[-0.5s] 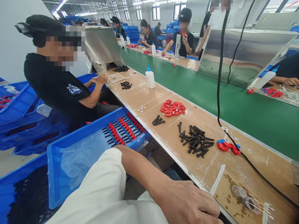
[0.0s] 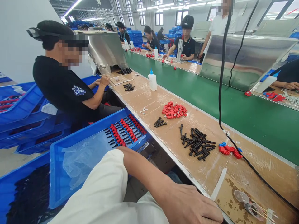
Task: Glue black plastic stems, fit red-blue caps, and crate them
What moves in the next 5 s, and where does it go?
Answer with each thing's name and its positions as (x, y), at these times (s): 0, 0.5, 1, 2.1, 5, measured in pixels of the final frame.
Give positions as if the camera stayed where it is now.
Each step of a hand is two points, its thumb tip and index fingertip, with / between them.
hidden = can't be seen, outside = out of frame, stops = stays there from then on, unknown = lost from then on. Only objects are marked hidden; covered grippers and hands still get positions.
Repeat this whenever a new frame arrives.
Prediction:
left hand: outside outside outside outside (221, 181)/(219, 174)

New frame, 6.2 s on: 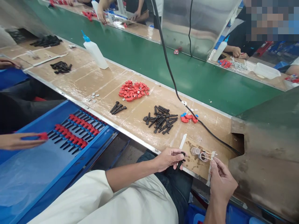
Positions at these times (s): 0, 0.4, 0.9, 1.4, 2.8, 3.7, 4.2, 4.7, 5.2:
black plastic stem: (180, 161) (180, 165) (184, 171) (189, 170) (194, 170) (196, 169) (196, 170) (194, 169) (192, 171)
wooden cotton swab: (208, 159) (215, 163) (221, 170) (213, 162) (209, 162) (209, 167) (208, 168) (203, 170) (201, 171)
left hand: (187, 157)/(189, 158) (187, 168)/(186, 163) (188, 172)/(187, 166) (194, 170)/(195, 170) (201, 169)/(200, 171) (202, 169)/(199, 170) (201, 169)/(198, 170) (199, 169)/(197, 170) (199, 171)/(195, 171)
right hand: (213, 160)/(214, 158) (211, 161)/(206, 161) (212, 165)/(208, 164) (217, 165)/(214, 163) (216, 161)/(214, 163) (217, 169)/(216, 169) (214, 169)/(214, 169) (207, 177)/(204, 173) (206, 175)/(200, 169)

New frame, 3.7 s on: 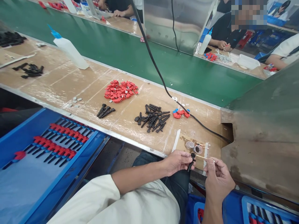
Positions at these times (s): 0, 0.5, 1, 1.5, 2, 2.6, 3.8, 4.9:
black plastic stem: (191, 161) (190, 162) (189, 162) (187, 164) (187, 166) (185, 164) (183, 169) (178, 162)
wooden cotton swab: (203, 157) (201, 158) (197, 161) (195, 163) (196, 164) (193, 165) (208, 169) (202, 149)
left hand: (196, 160)/(194, 161) (195, 161)/(193, 162) (194, 161)/(192, 162) (194, 163)/(190, 163) (193, 165)/(190, 165) (190, 164)/(189, 164) (185, 167)/(190, 169) (181, 161)/(183, 161)
right hand: (210, 158)/(209, 159) (207, 159)/(207, 158) (202, 167)/(198, 164) (200, 165)/(194, 161) (203, 168)/(197, 165) (197, 171)/(191, 167) (217, 172)/(218, 169) (209, 153)/(207, 146)

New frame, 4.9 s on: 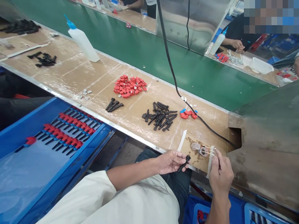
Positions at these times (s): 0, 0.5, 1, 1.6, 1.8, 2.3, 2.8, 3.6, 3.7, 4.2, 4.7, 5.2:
black plastic stem: (184, 164) (174, 155) (174, 157) (171, 152) (175, 157) (178, 162) (180, 161) (179, 156) (179, 155) (180, 163) stops
red and blue cap: (184, 114) (184, 114) (185, 115) (195, 131) (193, 157) (190, 163) (191, 164) (196, 166) (197, 167) (197, 163) (192, 163) (188, 162)
left hand: (188, 163)/(189, 163) (174, 153)/(179, 153) (174, 154)/(180, 155) (173, 150)/(175, 149) (179, 154)/(180, 154) (182, 159)/(182, 160) (185, 158)/(181, 158) (182, 152)/(180, 151) (182, 152)/(180, 152) (185, 161)/(181, 158) (186, 166)/(182, 161) (186, 167)/(180, 164)
right hand: (216, 158)/(214, 150) (186, 118)/(187, 117) (182, 119)/(185, 118) (192, 130)/(192, 128) (197, 155)/(194, 149) (194, 162)/(189, 154) (194, 165)/(189, 157) (210, 173)/(201, 164) (208, 169)/(201, 163) (198, 166)/(195, 158) (193, 165)/(189, 158) (188, 164)/(187, 156)

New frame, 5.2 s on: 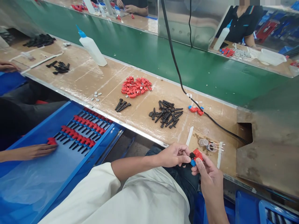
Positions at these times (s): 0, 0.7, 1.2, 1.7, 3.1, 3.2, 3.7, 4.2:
black plastic stem: (189, 159) (189, 159) (190, 164) (195, 166) (196, 192) (196, 196) (188, 222) outside
red and blue cap: (196, 157) (195, 159) (193, 171) (197, 172) (197, 200) (197, 204) outside outside
left hand: (196, 161)/(189, 159) (195, 164)/(188, 162) (194, 169)/(186, 168) (192, 181)/(190, 167) (187, 200)/(187, 195) (185, 202)/(186, 199) outside outside
right hand: (197, 158)/(195, 152) (195, 160)/(193, 154) (193, 175)/(192, 163) (196, 176)/(195, 168) (195, 204)/(194, 188) (195, 206)/(194, 191) outside outside

